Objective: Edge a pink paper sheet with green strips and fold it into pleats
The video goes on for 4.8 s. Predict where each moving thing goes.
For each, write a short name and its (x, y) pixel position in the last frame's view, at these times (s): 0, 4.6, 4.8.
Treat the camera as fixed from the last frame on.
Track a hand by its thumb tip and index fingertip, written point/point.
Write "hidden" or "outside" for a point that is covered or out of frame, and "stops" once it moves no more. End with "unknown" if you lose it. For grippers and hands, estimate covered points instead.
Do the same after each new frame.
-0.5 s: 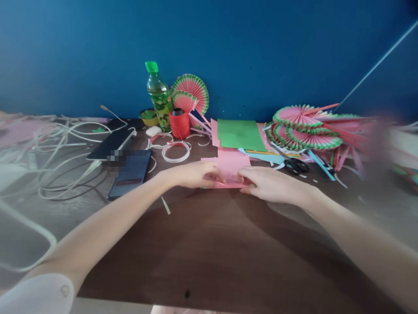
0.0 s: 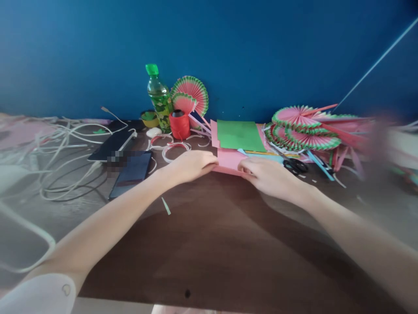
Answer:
pink paper sheet with green edges: (229, 166) (229, 188) (227, 187)
right hand: (245, 173)/(241, 175) (252, 151)/(247, 151) (242, 170)/(238, 169)

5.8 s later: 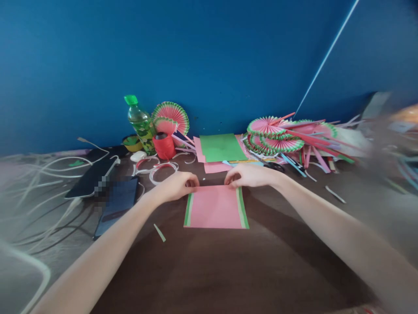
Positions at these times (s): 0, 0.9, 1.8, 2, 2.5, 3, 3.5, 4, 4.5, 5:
pink paper sheet with green edges: (216, 207) (216, 203) (215, 205) (214, 205) (215, 206) (216, 204) (218, 206) (217, 209) (219, 204) (212, 173)
left hand: (197, 189)/(197, 190) (190, 188)/(194, 189) (198, 192)/(199, 195) (195, 198)/(197, 200) (196, 202)/(207, 188) (197, 203)/(202, 191) (199, 193)/(203, 194) (202, 194)/(204, 194) (206, 187)/(210, 184) (201, 179)/(198, 183)
right hand: (230, 186)/(227, 187) (234, 183)/(231, 186) (230, 189)/(226, 190) (230, 191)/(226, 193) (233, 194)/(220, 186) (237, 195)/(225, 186) (232, 186)/(232, 190) (228, 190)/(230, 192) (226, 184)/(224, 188) (224, 175)/(223, 177)

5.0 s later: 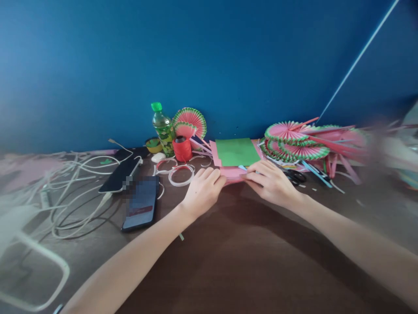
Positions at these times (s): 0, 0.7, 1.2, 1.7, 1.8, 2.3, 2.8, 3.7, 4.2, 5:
pink paper sheet with green edges: (234, 177) (230, 183) (229, 185) (232, 185) (232, 186) (233, 186) (235, 187) (234, 187) (235, 183) (235, 203)
left hand: (223, 182)/(220, 185) (222, 192)/(221, 193) (216, 190)/(218, 193) (217, 191)/(218, 194) (218, 192)/(219, 194) (220, 193)/(220, 195) (221, 194)/(226, 190) (217, 195)/(233, 196) (223, 184)/(222, 187) (214, 190)/(216, 193)
right hand: (246, 179)/(245, 181) (239, 191)/(240, 190) (241, 189)/(245, 192) (245, 190)/(246, 191) (246, 190)/(247, 192) (247, 190)/(248, 193) (249, 192)/(249, 194) (249, 193)/(240, 197) (250, 187)/(244, 189) (255, 191)/(252, 194)

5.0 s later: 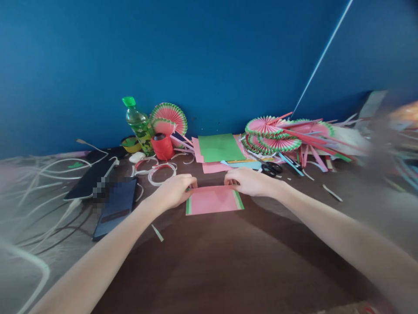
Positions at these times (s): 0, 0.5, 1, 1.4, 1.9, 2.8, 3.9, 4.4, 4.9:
pink paper sheet with green edges: (213, 200) (213, 201) (215, 200) (214, 201) (214, 204) (213, 176) (212, 190) stops
left hand: (191, 189)/(194, 191) (194, 193)/(197, 197) (195, 203)/(204, 192) (199, 202)/(205, 193) (201, 197)/(204, 195) (203, 180)/(202, 183) (200, 195)/(196, 197) (200, 198)/(197, 197) (201, 199)/(198, 197)
right hand: (232, 186)/(229, 190) (233, 191)/(228, 192) (238, 198)/(229, 198) (233, 200)/(229, 202) (226, 195)/(227, 191) (227, 174)/(223, 178) (229, 186)/(227, 188) stops

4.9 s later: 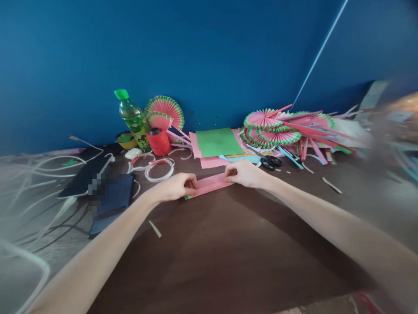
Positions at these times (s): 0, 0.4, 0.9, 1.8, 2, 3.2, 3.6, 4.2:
left hand: (198, 194)/(195, 192) (196, 193)/(194, 191) (196, 192)/(209, 192) (197, 177)/(200, 181) (196, 178)/(200, 177) (189, 186)/(192, 189) (187, 187)/(192, 188) (195, 189)/(197, 192)
right hand: (226, 180)/(226, 182) (228, 181)/(229, 182) (228, 181)/(223, 187) (228, 176)/(223, 179) (228, 175)/(224, 178) (235, 181)/(232, 187) (238, 183)/(231, 184) (232, 185)/(227, 186)

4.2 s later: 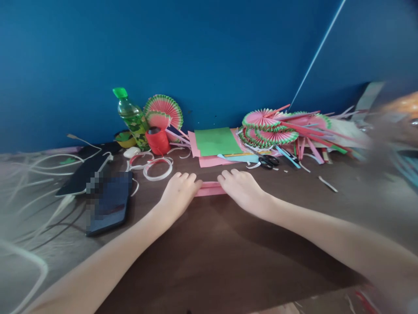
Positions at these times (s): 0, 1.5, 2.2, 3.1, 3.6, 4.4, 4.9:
left hand: (193, 187)/(195, 190) (195, 200)/(204, 184) (203, 190)/(201, 188) (204, 185)/(208, 181) (202, 182)/(199, 184) (196, 180)/(199, 182) (195, 190)/(192, 191)
right hand: (230, 183)/(225, 184) (230, 196)/(214, 183) (226, 194)/(223, 194) (221, 181)/(216, 185) (226, 176)/(223, 181) (227, 184)/(226, 181) (228, 184)/(229, 185)

